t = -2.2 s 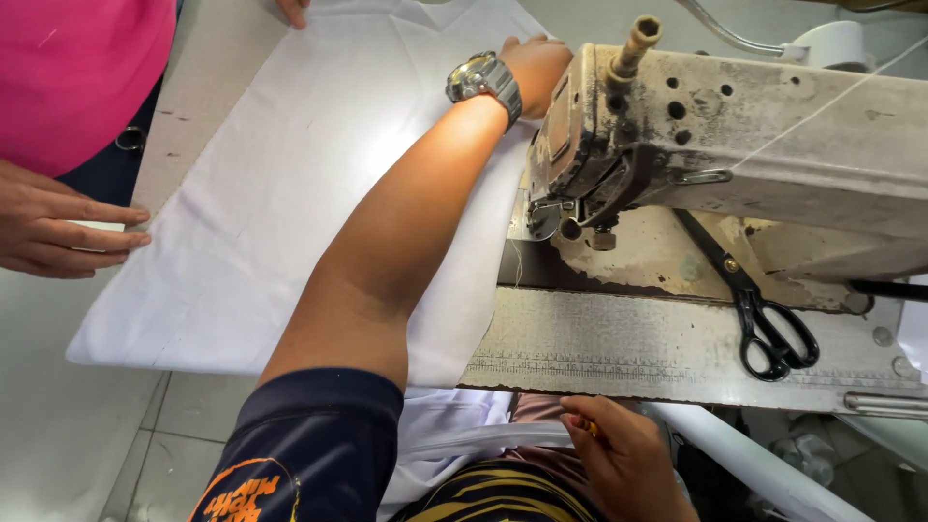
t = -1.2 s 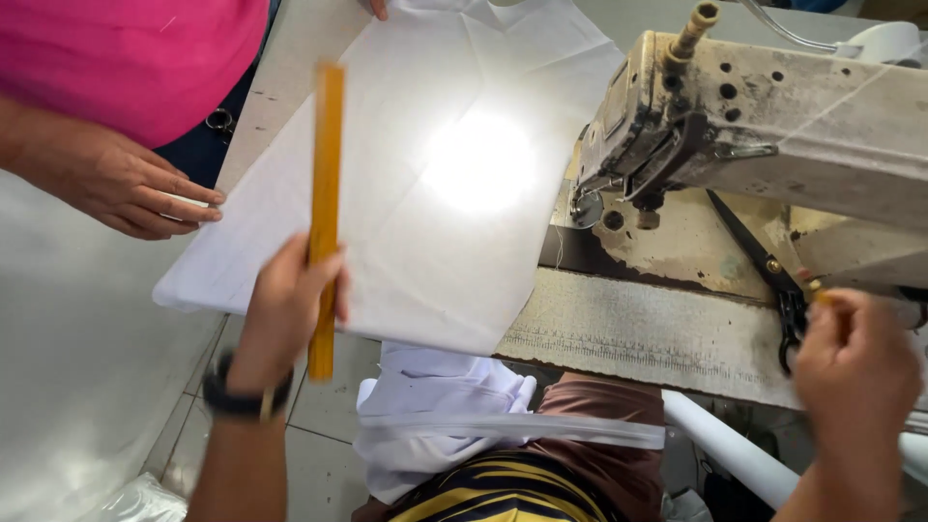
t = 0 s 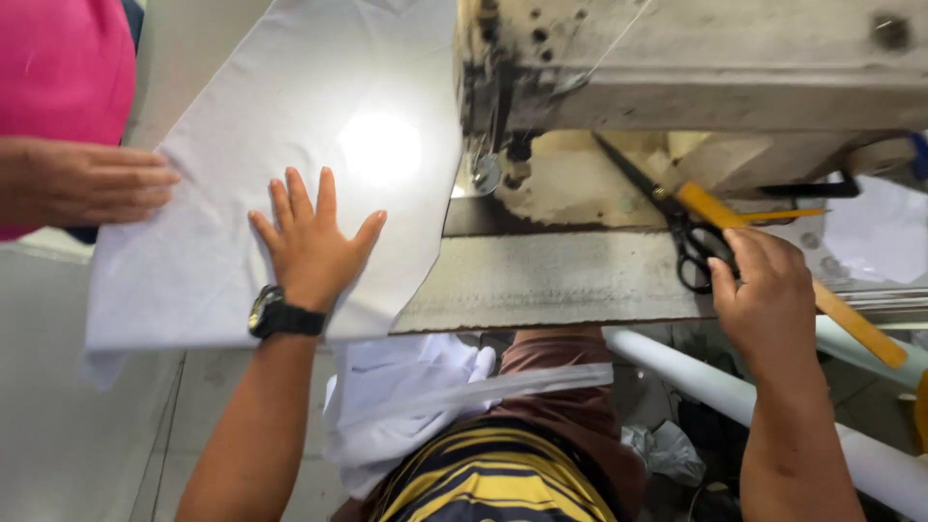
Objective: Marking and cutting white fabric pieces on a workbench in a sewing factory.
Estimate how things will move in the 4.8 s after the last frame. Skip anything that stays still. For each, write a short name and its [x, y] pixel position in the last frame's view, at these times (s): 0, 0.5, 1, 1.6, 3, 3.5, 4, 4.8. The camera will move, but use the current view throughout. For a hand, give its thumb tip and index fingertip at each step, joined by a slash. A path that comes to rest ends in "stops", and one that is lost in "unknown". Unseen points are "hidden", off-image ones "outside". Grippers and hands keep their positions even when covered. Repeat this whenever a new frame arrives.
white fabric panel: [297, 167] [271, 217] [339, 254] [328, 257] [295, 206] [278, 209] [292, 220] [292, 226]
yellow ruler: [790, 273] [738, 207] stops
black tailor's scissors: [671, 210] [672, 196] [667, 204] [663, 263] [543, 352] [558, 391] [517, 380] [506, 374]
left hand: [380, 217]/[323, 172] [320, 175]/[245, 156] [320, 198]/[272, 178] [310, 172]/[234, 159] [353, 140]/[310, 90] [437, 261]/[424, 221] [440, 294]/[427, 264] [448, 321]/[433, 291]
right hand: [717, 260]/[729, 232] [710, 246]/[708, 210] [699, 256]/[691, 216] [709, 338]/[692, 279] [568, 427]/[565, 362] [590, 475]/[583, 414] [538, 458]/[536, 400] [521, 454]/[521, 397]

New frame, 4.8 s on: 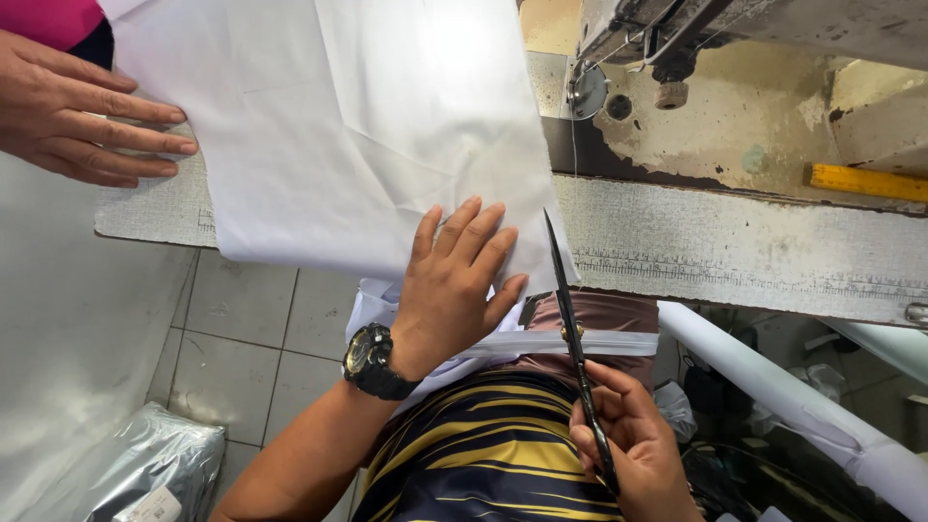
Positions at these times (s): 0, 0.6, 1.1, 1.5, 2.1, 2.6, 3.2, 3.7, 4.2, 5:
white fabric panel: [355, 123] [360, 137] [347, 137] [342, 133] [339, 142] [342, 147] [349, 143] [358, 162] [367, 156] [371, 168]
black tailor's scissors: [574, 341] [574, 341] [574, 345] [566, 328] [570, 344] [562, 334] [562, 333] [563, 331] [559, 326] [568, 328]
left hand: [522, 272]/[511, 235] [524, 302]/[518, 266] [529, 318]/[521, 293] [504, 261]/[475, 203] [494, 271]/[468, 221] [477, 266]/[439, 215] [452, 247]/[407, 193] [461, 297]/[419, 247] [438, 247]/[396, 199] [425, 253]/[386, 210]
right hand: [578, 429]/[584, 367] [574, 427]/[585, 365] [574, 433]/[585, 369] [568, 414]/[574, 351] [571, 429]/[582, 366] [562, 420]/[572, 358] [562, 418]/[571, 357] [563, 415]/[571, 357] [556, 406]/[566, 347] [564, 411]/[573, 353]

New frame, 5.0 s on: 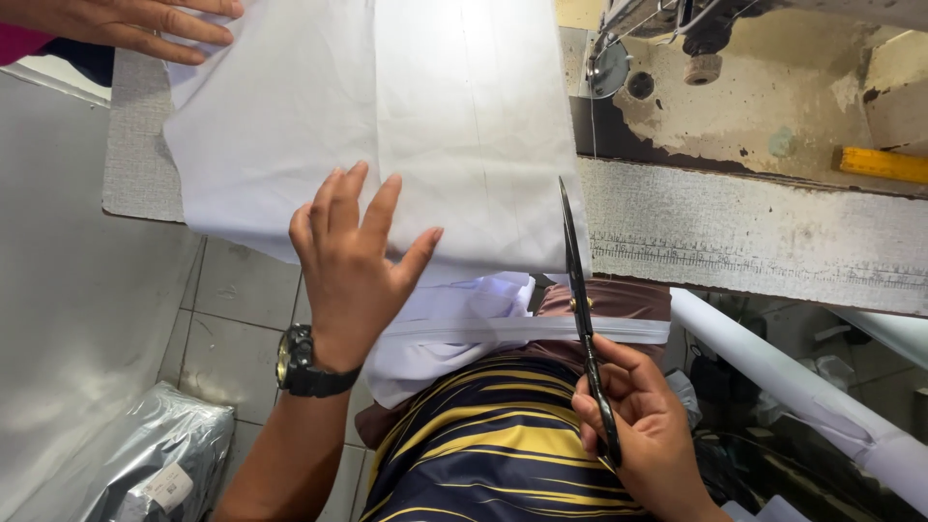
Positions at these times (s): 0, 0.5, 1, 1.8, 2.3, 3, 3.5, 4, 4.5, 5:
white fabric panel: [384, 145] [382, 155] [400, 139] [386, 160] [396, 168] [398, 167] [403, 191] [401, 201] [400, 205] [393, 177]
black tailor's scissors: [583, 313] [583, 307] [582, 307] [577, 299] [573, 286] [573, 290] [572, 285] [568, 269] [564, 243] [568, 238]
left hand: [439, 235]/[399, 189] [443, 273]/[409, 234] [444, 206]/[406, 159] [452, 278]/[416, 241] [452, 246]/[411, 204] [432, 232]/[399, 201] [439, 258]/[407, 227] [439, 277]/[410, 245] [437, 284]/[412, 254] [440, 271]/[403, 222]
right hand: [578, 397]/[588, 339] [579, 389]/[589, 330] [577, 395]/[588, 336] [569, 384]/[583, 324] [564, 368]/[578, 312] [567, 374]/[582, 316] [563, 367]/[577, 309] [556, 350]/[570, 296] [552, 320]/[566, 271] [566, 314]/[580, 261]

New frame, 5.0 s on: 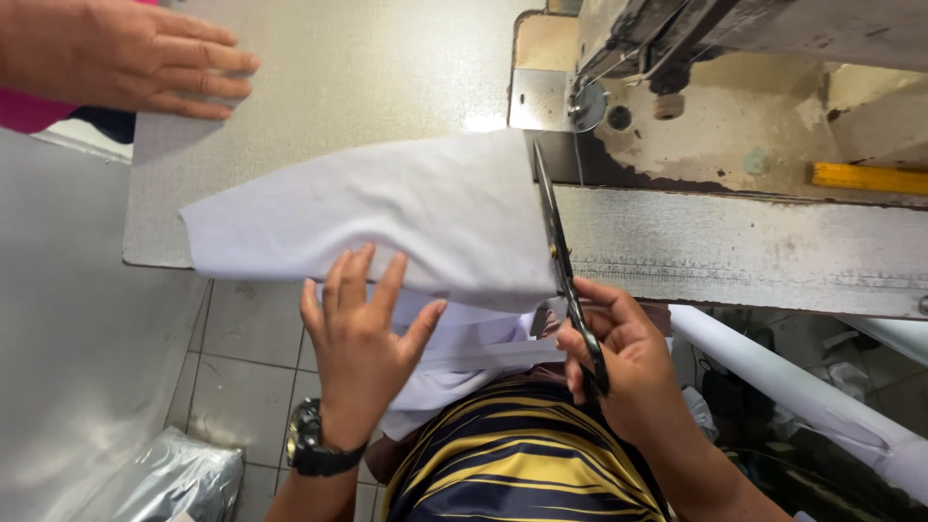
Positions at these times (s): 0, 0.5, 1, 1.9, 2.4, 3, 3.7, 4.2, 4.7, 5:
white fabric panel: [392, 218] [417, 148] [40, 54] stops
black tailor's scissors: [560, 264] [740, 211] [771, 147] stops
white zipper: [508, 354] [508, 354] [522, 353] [562, 383] [541, 393] [537, 387] [526, 379] [555, 382] [574, 388] [573, 385]
left hand: [440, 303]/[403, 258] [403, 72]/[355, 24] [461, 222]/[449, 213] [493, 425]/[477, 422] [487, 415]/[473, 417] [482, 407]/[477, 400] [440, 393]/[435, 390] [484, 413]/[475, 405] [498, 420]/[492, 414] [497, 418]/[490, 409]
right hand: [563, 337]/[573, 286] [727, 281]/[749, 240] [556, 365]/[558, 326] [632, 392]/[630, 362] [604, 396]/[604, 401] [611, 395]/[614, 403] [627, 389]/[621, 397] [661, 372]/[641, 360] [683, 368]/[658, 359] [677, 364]/[657, 352]

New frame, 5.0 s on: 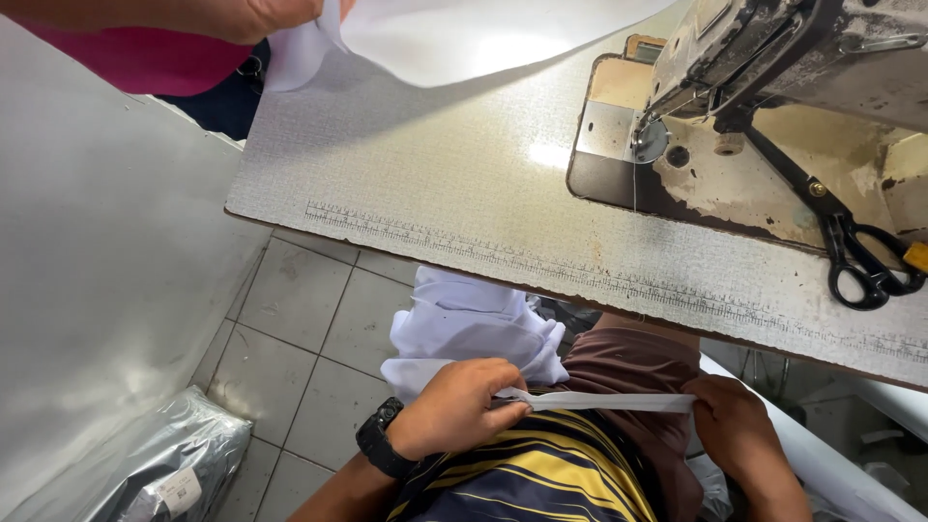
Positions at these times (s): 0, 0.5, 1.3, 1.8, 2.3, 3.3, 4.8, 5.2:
white zipper: [597, 402] [575, 373] [559, 329] stops
left hand: [525, 407]/[520, 399] [518, 388]/[507, 384] [490, 322]/[478, 325] stops
right hand: [703, 405]/[684, 391] [659, 379]/[651, 369] [649, 353]/[644, 348] stops

